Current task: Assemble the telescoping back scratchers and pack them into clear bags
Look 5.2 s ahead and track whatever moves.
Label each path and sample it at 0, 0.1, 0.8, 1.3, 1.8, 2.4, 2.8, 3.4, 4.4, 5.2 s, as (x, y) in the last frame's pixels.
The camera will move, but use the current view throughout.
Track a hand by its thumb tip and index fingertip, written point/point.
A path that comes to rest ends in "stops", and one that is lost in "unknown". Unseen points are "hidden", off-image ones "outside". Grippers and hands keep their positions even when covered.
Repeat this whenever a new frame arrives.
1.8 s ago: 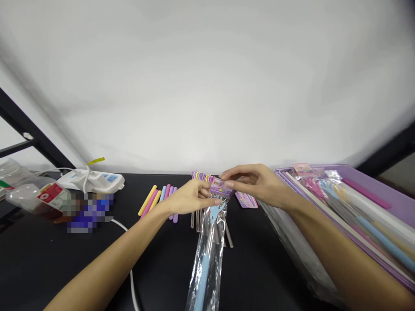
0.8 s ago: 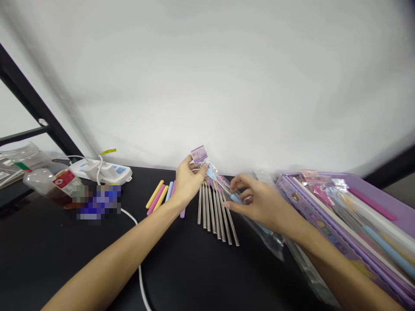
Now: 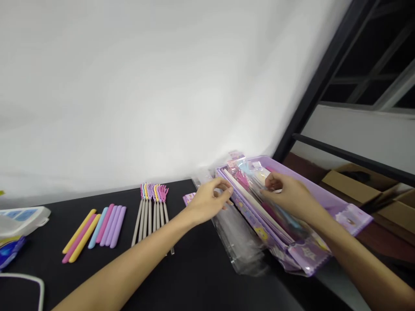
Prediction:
telescoping metal rod with pink claw: (166, 214) (166, 214) (166, 214) (166, 214) (166, 214) (170, 225) (167, 215) (163, 213) (146, 168) (149, 168)
pink handle grip: (79, 238) (79, 238) (79, 238) (79, 238) (79, 238) (79, 238) (79, 238) (73, 245) (96, 226) (96, 202)
left hand: (235, 189)/(233, 190) (242, 191)/(241, 192) (237, 190)/(236, 193) (215, 185)/(217, 189) (133, 198)/(138, 201) (77, 229)/(100, 213) (84, 230)/(103, 212) (87, 229)/(102, 210) (125, 217)/(134, 213) (125, 191)/(117, 183)
right hand: (260, 189)/(267, 189) (261, 195)/(269, 196) (262, 193)/(257, 189) (232, 179)/(231, 182) (169, 193)/(167, 193) (170, 212)/(167, 205) (168, 202)/(166, 196) (165, 200)/(163, 194) (153, 150)/(163, 156) (155, 162)/(164, 162)

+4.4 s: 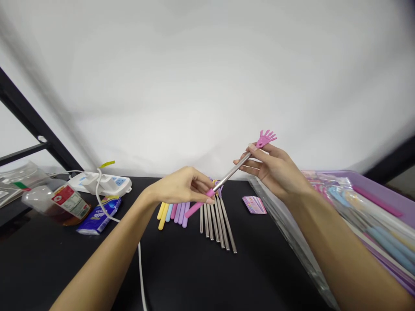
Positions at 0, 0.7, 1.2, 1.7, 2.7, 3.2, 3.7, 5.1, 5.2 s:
telescoping metal rod with pink claw: (241, 162) (250, 161) (242, 176) (240, 174) (239, 179) (238, 180) (238, 176) (218, 166) (220, 169)
pink handle grip: (198, 205) (203, 184) (200, 176) (204, 180) (210, 183) (212, 185) (207, 180) (120, 160) (107, 165)
left hand: (215, 203)/(217, 201) (219, 179)/(206, 170) (208, 176)/(205, 181) (213, 179)/(202, 190) (219, 180)/(216, 178) (228, 185)/(219, 196) (218, 180)/(213, 185) (202, 156)/(189, 171) (208, 160)/(196, 173)
right hand: (248, 145)/(250, 152) (252, 156)/(253, 157) (252, 149)/(249, 174) (242, 159)/(258, 177) (232, 160)/(245, 185) (244, 159)/(253, 184) (242, 161)/(251, 178) (266, 162)/(278, 179) (262, 164)/(274, 180)

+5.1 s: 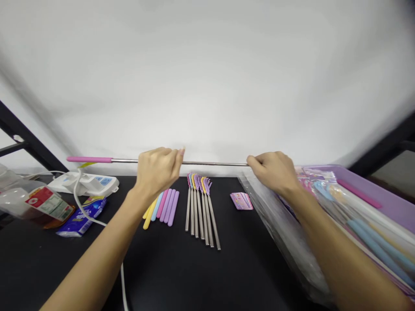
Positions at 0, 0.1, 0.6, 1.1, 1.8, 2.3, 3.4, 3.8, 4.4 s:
telescoping metal rod with pink claw: (201, 163) (203, 167) (190, 167) (159, 174) (221, 166) (226, 177) (208, 166) (190, 165) (207, 178)
pink handle grip: (89, 160) (73, 166) (33, 162) (40, 169) (124, 163) (154, 177) (119, 162) (71, 161) (81, 173)
left hand: (184, 153)/(173, 169) (190, 158)/(179, 171) (185, 162)/(174, 172) (207, 168)/(195, 177) (172, 151)/(164, 169) (194, 162)/(184, 179) (170, 148)/(165, 164) (173, 148)/(167, 165) (197, 164)/(189, 180)
right hand: (251, 159)/(262, 175) (248, 160)/(259, 177) (248, 159)/(254, 179) (227, 158)/(233, 180) (258, 150)/(258, 173) (239, 160)/(241, 177) (246, 160)/(255, 179) (246, 159)/(253, 179) (235, 160)/(236, 175)

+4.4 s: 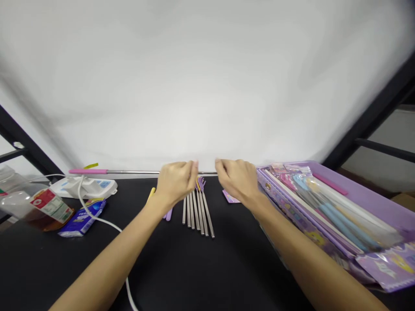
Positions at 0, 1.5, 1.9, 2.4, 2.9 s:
telescoping metal rod with pink claw: (200, 174) (215, 169) (205, 169) (197, 173) (191, 165)
pink handle grip: (88, 171) (183, 168) (125, 167) (119, 175) (80, 167)
left hand: (191, 161)/(184, 176) (184, 160)/(175, 175) (162, 156)/(156, 171) (191, 163)/(183, 180) (162, 156)/(157, 172)
right hand: (223, 157)/(225, 171) (221, 161)/(228, 174) (241, 159)/(246, 175) (227, 161)/(230, 173) (245, 152)/(250, 171)

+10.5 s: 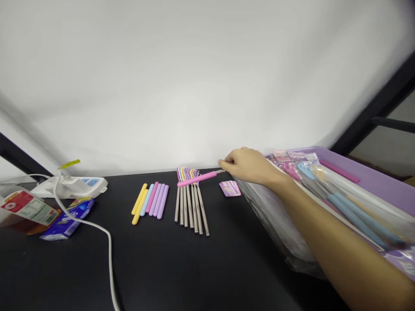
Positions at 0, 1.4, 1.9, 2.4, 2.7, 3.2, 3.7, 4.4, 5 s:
telescoping metal rod with pink claw: (222, 171) (224, 171) (225, 172) (222, 176) (217, 172) (212, 174) (203, 170) (207, 164) (188, 154)
pink handle grip: (197, 179) (198, 180) (200, 181) (196, 187) (196, 177) (186, 176) (152, 173) (130, 164) (72, 153)
right hand: (221, 162)/(237, 172) (223, 162)/(234, 175) (223, 162)/(237, 176) (214, 165)/(238, 173) (213, 165)/(230, 176) (215, 178)/(218, 183) (206, 173)/(205, 177) (221, 162)/(233, 173) (232, 149)/(249, 164)

